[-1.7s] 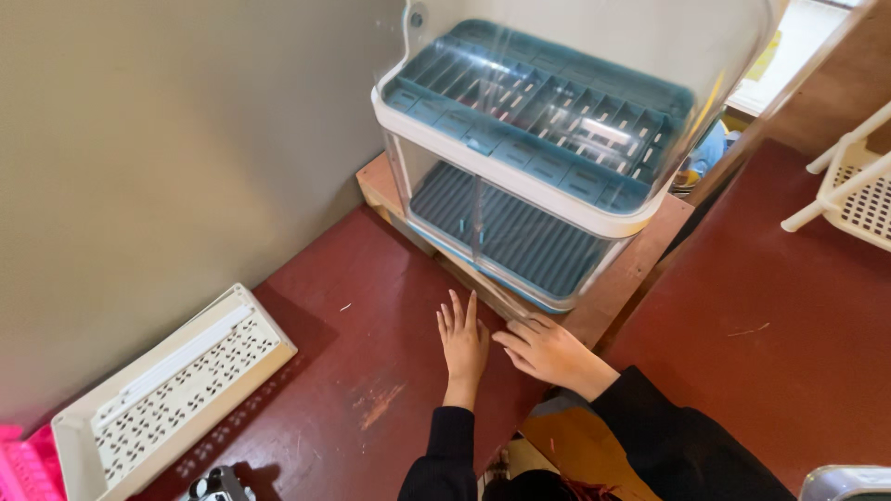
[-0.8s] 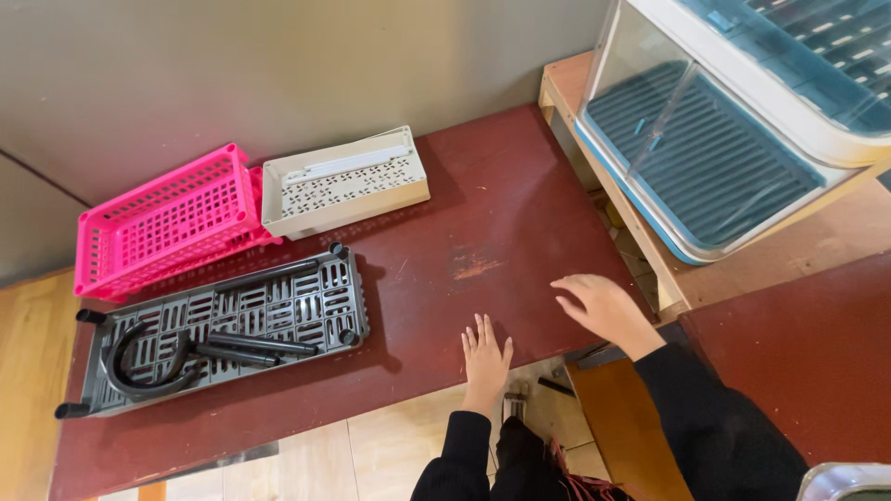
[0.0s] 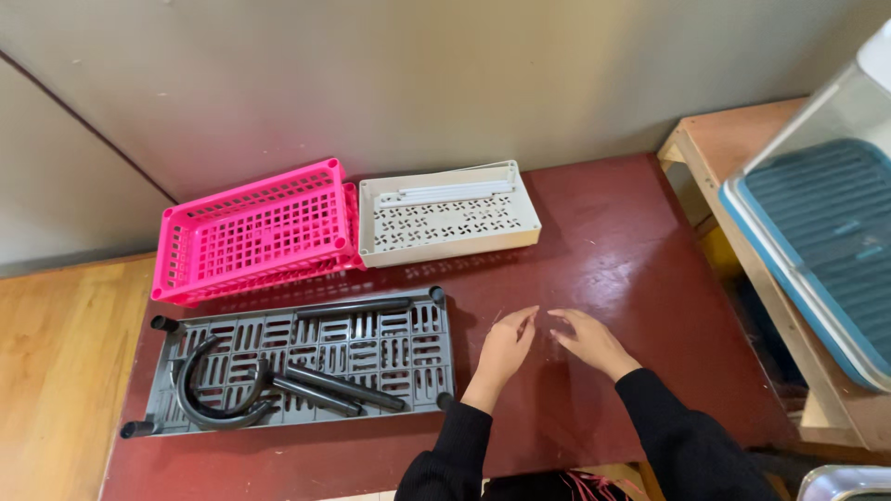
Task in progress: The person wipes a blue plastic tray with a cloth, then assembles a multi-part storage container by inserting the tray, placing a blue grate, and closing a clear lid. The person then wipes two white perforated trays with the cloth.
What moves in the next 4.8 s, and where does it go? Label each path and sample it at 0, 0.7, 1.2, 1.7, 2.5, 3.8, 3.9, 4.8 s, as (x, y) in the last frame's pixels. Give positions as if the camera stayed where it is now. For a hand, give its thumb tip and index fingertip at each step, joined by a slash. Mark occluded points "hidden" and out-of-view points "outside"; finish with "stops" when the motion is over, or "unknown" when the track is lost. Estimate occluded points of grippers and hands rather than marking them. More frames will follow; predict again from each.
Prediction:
white perforated tray with rods: (447, 214) (447, 214) (441, 205) (477, 211) (629, 229) outside outside outside
white perforated tray: hidden hidden (365, 233) (380, 221) (533, 296) (734, 405) (760, 424) outside
left hand: (530, 325)/(533, 312) (421, 282)/(421, 275) (407, 279)/(399, 257) (410, 246)/(405, 234) (477, 314)/(498, 300) outside outside outside
right hand: (554, 334)/(553, 311) (499, 263)/(499, 230) (501, 254)/(501, 252) (544, 265)/(537, 264) (703, 330)/(698, 325) outside outside outside

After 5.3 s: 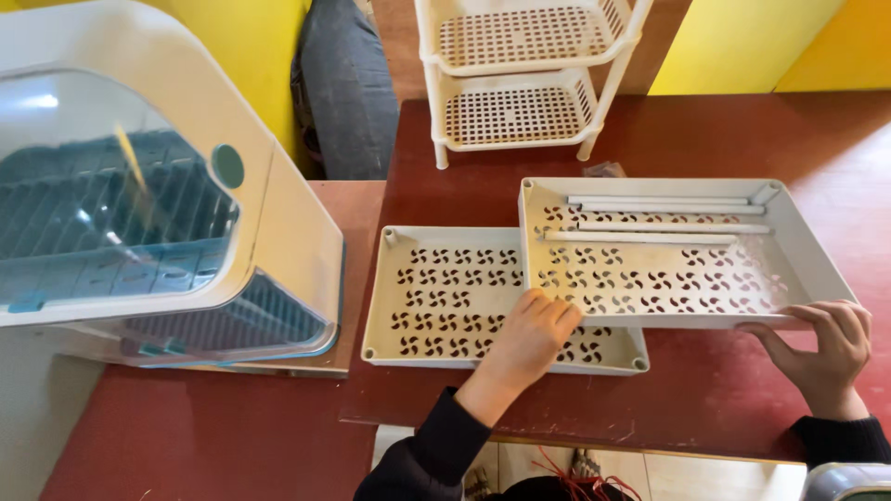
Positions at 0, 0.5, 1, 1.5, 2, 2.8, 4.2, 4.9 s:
white perforated tray with rods: (675, 253) (798, 197) (764, 198) (759, 200) (759, 209) stops
white perforated tray: (494, 301) (494, 301) (494, 301) (494, 301) (494, 301) (531, 264) (567, 255) (565, 252)
gray cloth: (604, 171) (604, 171) (604, 171) (597, 182) (641, 161) (503, 213) (449, 221) (460, 237)
left hand: (559, 321)/(571, 316) (716, 251)/(720, 256) (704, 248)/(712, 239) (615, 217)/(624, 199) (644, 171)/(633, 154) (534, 239)/(535, 214) (434, 215)/(438, 190) (435, 208)/(437, 193)
right hand: (752, 321)/(793, 316) (882, 267)/outside (865, 249)/outside (811, 253)/(805, 230) (779, 267)/(792, 244) (647, 315)/(645, 293) (461, 246)/(447, 216) (479, 259)/(458, 241)

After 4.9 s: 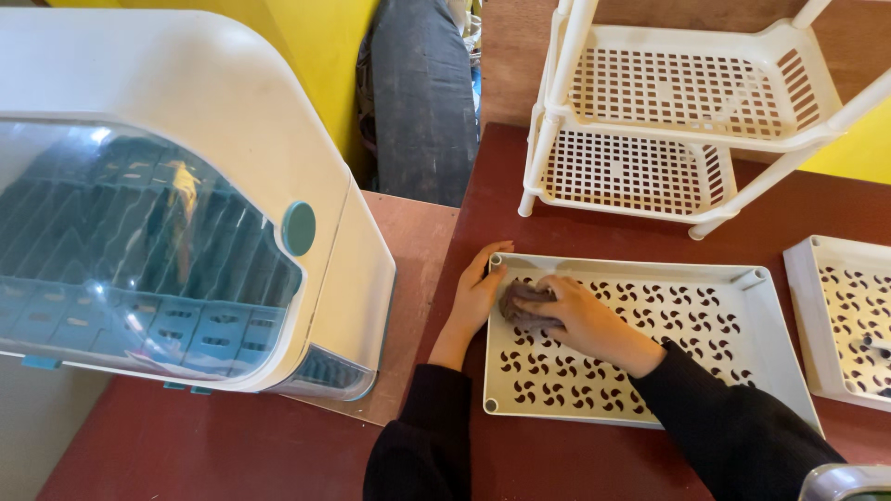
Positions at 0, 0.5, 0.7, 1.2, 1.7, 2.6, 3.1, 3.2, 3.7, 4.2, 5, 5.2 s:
gray cloth: (526, 305) (523, 302) (530, 326) (664, 296) (651, 332) (663, 323) (705, 309) (678, 330) (702, 293) (572, 281) (519, 284) (529, 359)
right hand: (543, 333)/(523, 307) (534, 332)/(519, 293) (557, 348)/(528, 319) (674, 324)/(669, 282) (678, 361)/(664, 333) (650, 352)/(659, 321) (700, 333)/(713, 306) (673, 349)/(676, 319) (699, 318)/(709, 302) (570, 302)/(577, 287) (539, 305)/(517, 279) (552, 372)/(520, 353)

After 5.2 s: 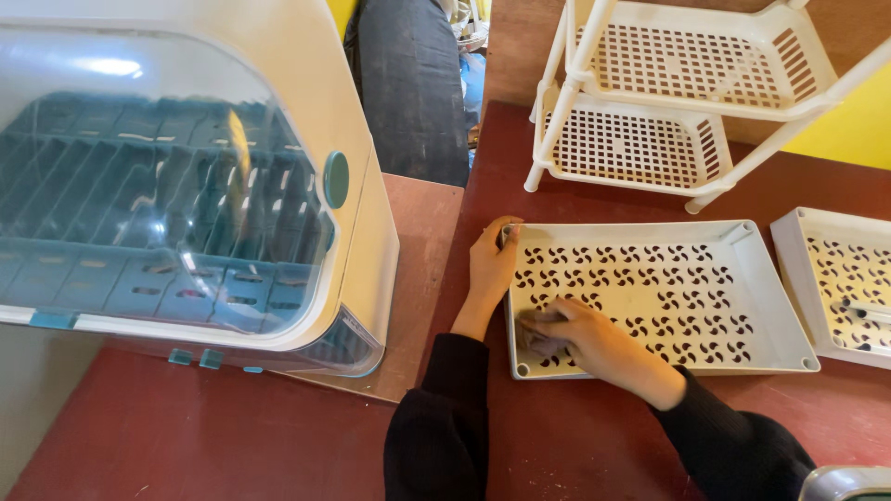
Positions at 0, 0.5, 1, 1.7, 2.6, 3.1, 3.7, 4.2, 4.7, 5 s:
gray cloth: (543, 331) (699, 276) (695, 286) (688, 285) (624, 319) (640, 302) (658, 289) (601, 323) (604, 322) (669, 311)
left hand: (517, 228)/(517, 221) (520, 232)/(524, 222) (520, 235)/(522, 221) (520, 236)/(523, 220) (520, 237)/(524, 220) (521, 237)/(525, 222) (517, 239)/(522, 223) (520, 237)/(512, 212) (612, 345)/(621, 314) (658, 324)/(692, 301)
right hand: (564, 345)/(532, 326) (710, 301)/(707, 269) (711, 306)/(696, 276) (695, 305)/(695, 274) (641, 344)/(631, 316) (640, 329)/(638, 302) (657, 313)/(661, 282) (702, 314)/(701, 276) (767, 343)/(753, 324) (777, 338)/(760, 319)

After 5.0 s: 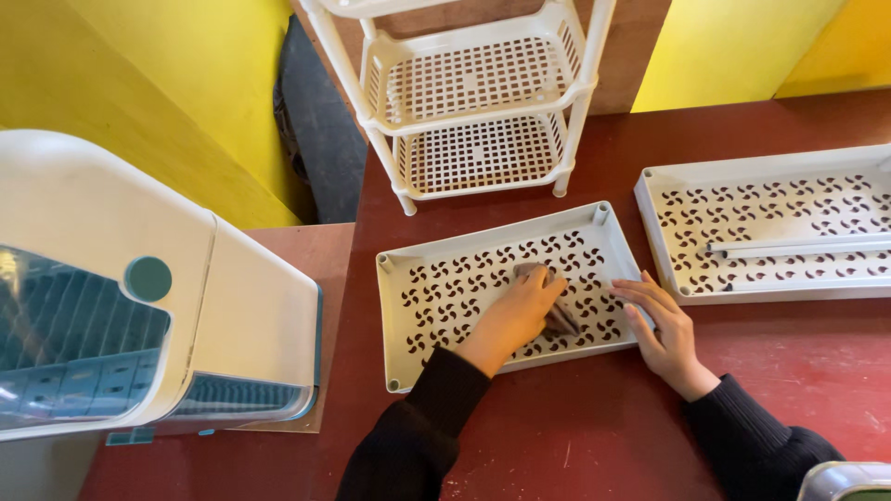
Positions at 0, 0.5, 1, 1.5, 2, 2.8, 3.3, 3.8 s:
gray cloth: (547, 298) (587, 251) (603, 251) (592, 239) (536, 302) (488, 269) (410, 274) (527, 235)
left hand: (537, 313)/(560, 284) (587, 263)/(565, 229) (603, 279)/(603, 249) (602, 263)/(601, 233) (530, 303)/(528, 305) (491, 295)/(485, 262) (443, 281)/(419, 270) (528, 254)/(526, 240)

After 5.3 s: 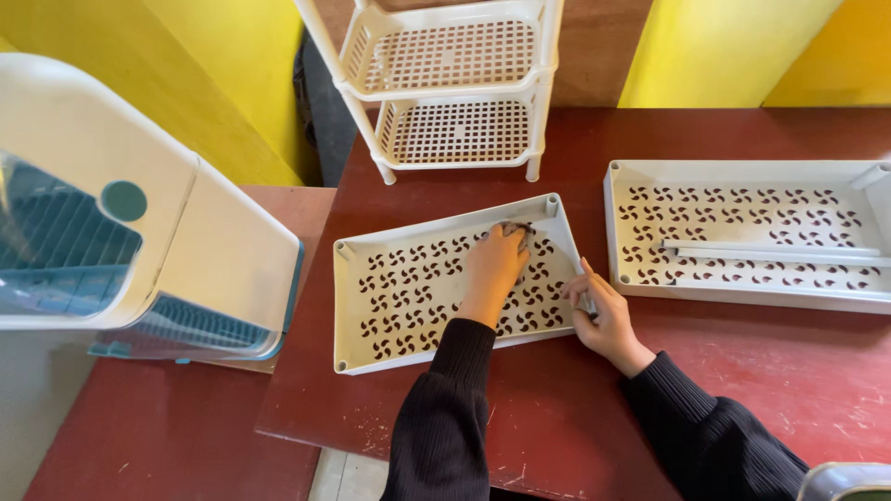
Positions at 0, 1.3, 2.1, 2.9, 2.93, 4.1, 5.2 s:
gray cloth: (517, 232) (556, 239) (563, 271) (439, 309) (425, 309) (460, 265) (435, 254)
left hand: (525, 251)/(519, 231) (554, 249)/(548, 248) (555, 292)/(577, 285) (447, 331)/(426, 303) (434, 324)/(417, 304) (469, 273)/(465, 265) (451, 256)/(432, 248)
right hand: (580, 303)/(577, 300) (584, 301)/(574, 283) (608, 273)/(608, 262) (598, 278)/(603, 263) (598, 279)/(603, 263) (573, 295)/(563, 297) (572, 295)/(562, 299)

